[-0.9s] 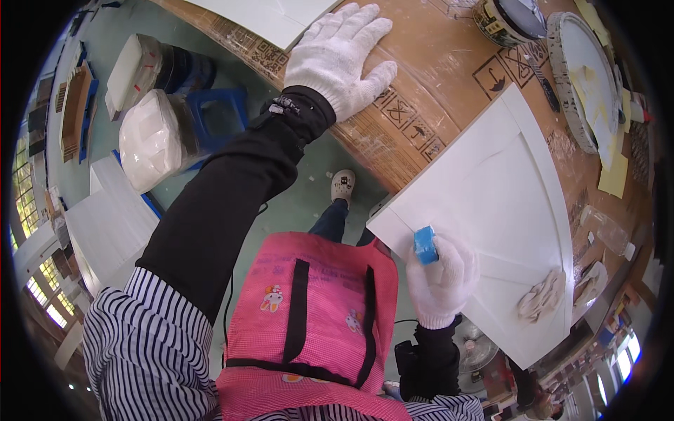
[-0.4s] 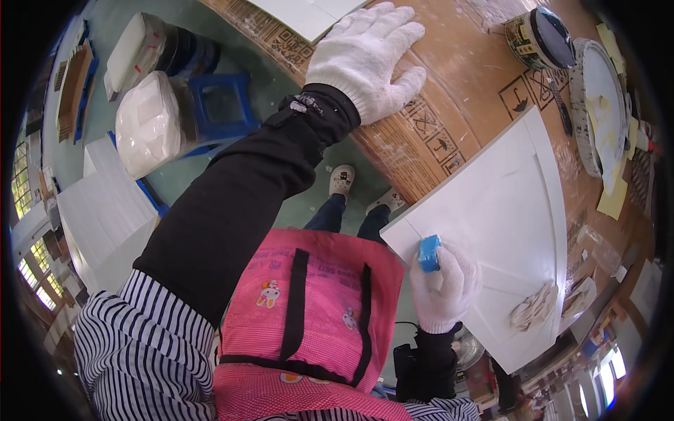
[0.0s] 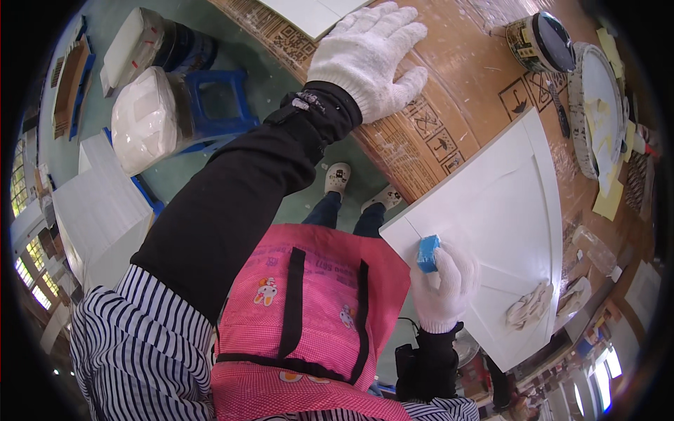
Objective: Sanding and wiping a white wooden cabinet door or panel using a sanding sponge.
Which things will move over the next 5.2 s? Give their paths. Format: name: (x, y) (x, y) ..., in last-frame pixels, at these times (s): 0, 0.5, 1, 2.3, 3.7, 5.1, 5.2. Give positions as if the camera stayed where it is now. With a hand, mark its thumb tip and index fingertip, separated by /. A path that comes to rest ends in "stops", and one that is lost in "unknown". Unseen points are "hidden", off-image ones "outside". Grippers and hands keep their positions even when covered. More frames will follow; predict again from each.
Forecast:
blue sanding sponge: (428, 254) (430, 255) (424, 246) (420, 242) (410, 230) (409, 227) (452, 247)
right hand: (419, 260)/(434, 247) (423, 260)/(435, 249) (415, 255)/(428, 238) (410, 253)/(422, 235) (402, 243)/(414, 222) (402, 236)/(420, 220) (432, 251)/(464, 240)

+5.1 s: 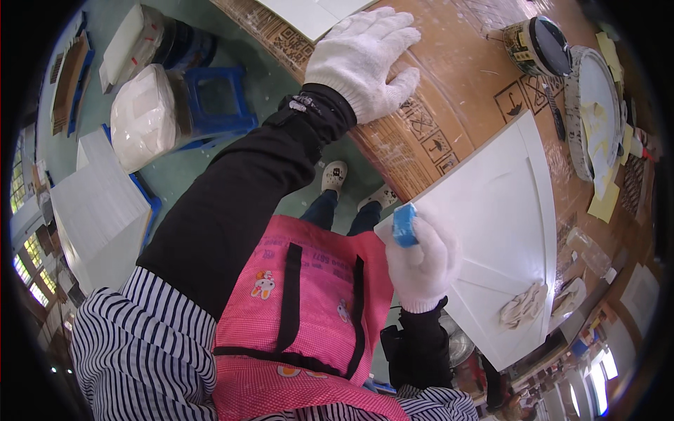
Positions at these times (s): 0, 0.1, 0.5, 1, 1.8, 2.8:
blue sanding sponge: (404, 225) (446, 246) (489, 299) (483, 305) (477, 296) (538, 306)
left hand: (413, 70)/(415, 30) (413, 64)/(419, 31) (415, 113)/(435, 88) (401, 279)/(435, 240) (437, 294)/(472, 263) (391, 22)/outside
right hand: (397, 234)/(415, 218) (427, 249)/(458, 239) (494, 305)/(485, 299) (489, 311)/(482, 303) (483, 303)/(480, 290) (543, 313)/(543, 300)

